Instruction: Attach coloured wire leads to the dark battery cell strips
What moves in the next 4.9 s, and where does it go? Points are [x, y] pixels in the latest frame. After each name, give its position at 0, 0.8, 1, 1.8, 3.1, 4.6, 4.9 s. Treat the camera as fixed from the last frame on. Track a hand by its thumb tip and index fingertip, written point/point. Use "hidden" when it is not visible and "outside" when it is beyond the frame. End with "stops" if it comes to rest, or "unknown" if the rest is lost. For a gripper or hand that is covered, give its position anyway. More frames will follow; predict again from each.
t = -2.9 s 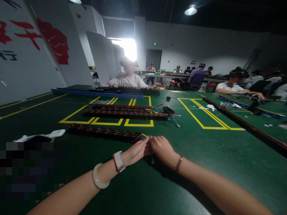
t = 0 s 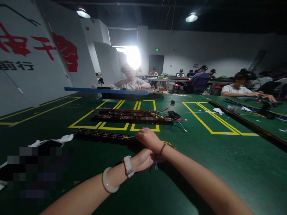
left hand: [160, 153]/[167, 149] [157, 145]/[158, 151] [157, 146]/[155, 156] [143, 142]/[143, 143] [157, 154]/[154, 158] [158, 144]/[162, 147] [158, 143]/[161, 148]
right hand: [136, 138]/[137, 139] [163, 144]/[162, 143] [163, 143]/[160, 143] [163, 144]/[160, 144] [157, 154]/[160, 148] [160, 155]/[166, 157] [165, 145]/[169, 150]

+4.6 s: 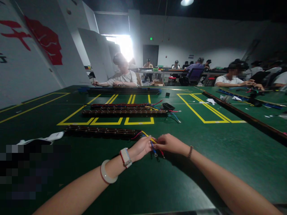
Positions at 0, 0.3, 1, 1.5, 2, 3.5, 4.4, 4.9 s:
left hand: [152, 136]/[156, 139] [152, 134]/[155, 140] [152, 135]/[157, 138] [151, 136]/[154, 136] [154, 139]/[158, 138] [152, 138]/[155, 139] [149, 142]/[143, 149] [135, 132]/[136, 133]
right hand: [154, 146]/[160, 148] [159, 136]/[163, 141] [158, 135]/[159, 133] [154, 143]/[150, 141] [154, 133]/[153, 130] [157, 133]/[157, 133] stops

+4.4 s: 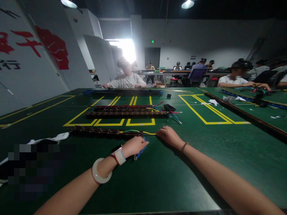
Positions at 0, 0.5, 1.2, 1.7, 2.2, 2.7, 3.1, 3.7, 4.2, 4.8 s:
left hand: [149, 142]/[144, 150] [136, 133]/[137, 134] [151, 141]/[148, 141] [153, 140]/[151, 145] [152, 139]/[152, 144] [152, 135]/[154, 137] [152, 135]/[156, 138] [150, 134]/[152, 140] [151, 135]/[157, 138] [148, 131]/[158, 138]
right hand: [158, 135]/[157, 135] [157, 135]/[157, 135] [157, 135]/[157, 135] [153, 142]/[154, 140] [156, 138]/[153, 138] [153, 143]/[151, 143] [153, 143]/[157, 141] [158, 131]/[162, 132] [156, 138]/[153, 135] [152, 132]/[150, 131]

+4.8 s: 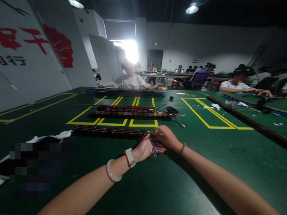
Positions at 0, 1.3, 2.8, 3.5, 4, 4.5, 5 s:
right hand: [156, 134]/[154, 132] [130, 131]/[133, 126] [169, 134]/[170, 135] [169, 134]/[170, 136] [170, 131]/[171, 135] [169, 131]/[171, 134] [163, 125]/[165, 125]

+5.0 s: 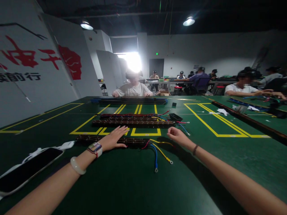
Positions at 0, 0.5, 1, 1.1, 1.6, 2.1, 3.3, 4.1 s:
dark cell strip with yellow and blue leads: [113, 142] [119, 130] [122, 127] [122, 127] [132, 129] [168, 136] [182, 135] [207, 131]
dark cell strip with red, blue and green leads: [133, 124] [133, 124] [133, 125] [133, 125] [144, 129] [183, 139] [193, 134] [218, 130]
bunch of dark cell strips with leads: [130, 118] [129, 116] [131, 118] [131, 118] [144, 121] [182, 129] [191, 126] [217, 123]
small black plastic box: [176, 118] [176, 118] [176, 118] [176, 118] [199, 131] outside outside hidden
left hand: [126, 147]/[130, 130] [132, 136]/[137, 126] [133, 133]/[132, 121] [133, 133]/[133, 121] [143, 140]/[144, 125] [181, 150]/[182, 133] [135, 144]/[138, 136] [134, 144]/[137, 137]
right hand: [167, 135]/[168, 134] [142, 116]/[145, 113] [141, 118]/[145, 116] [141, 118]/[145, 117] [153, 125]/[159, 122] [195, 136]/[202, 134] [181, 137]/[172, 133] [203, 130]/[194, 127]

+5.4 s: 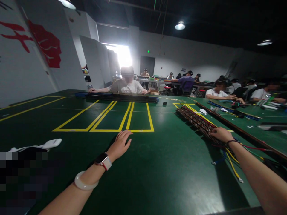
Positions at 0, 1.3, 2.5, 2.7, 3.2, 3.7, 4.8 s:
dark cell strip with red, blue and green leads: [202, 126] [165, 123] [113, 134] [114, 133] [113, 134] [103, 135] [96, 135]
left hand: [131, 140]/[133, 134] [133, 140]/[135, 131] [129, 135]/[128, 129] [129, 137]/[129, 131] [128, 136]/[126, 132] [119, 134]/[115, 131] [114, 132]/[110, 129]
right hand: [208, 133]/[212, 134] [177, 129]/[179, 127] [166, 130]/[167, 131] [170, 134]/[171, 134] [164, 145]/[166, 144] [177, 141]/[180, 145] [217, 169]/[211, 184]

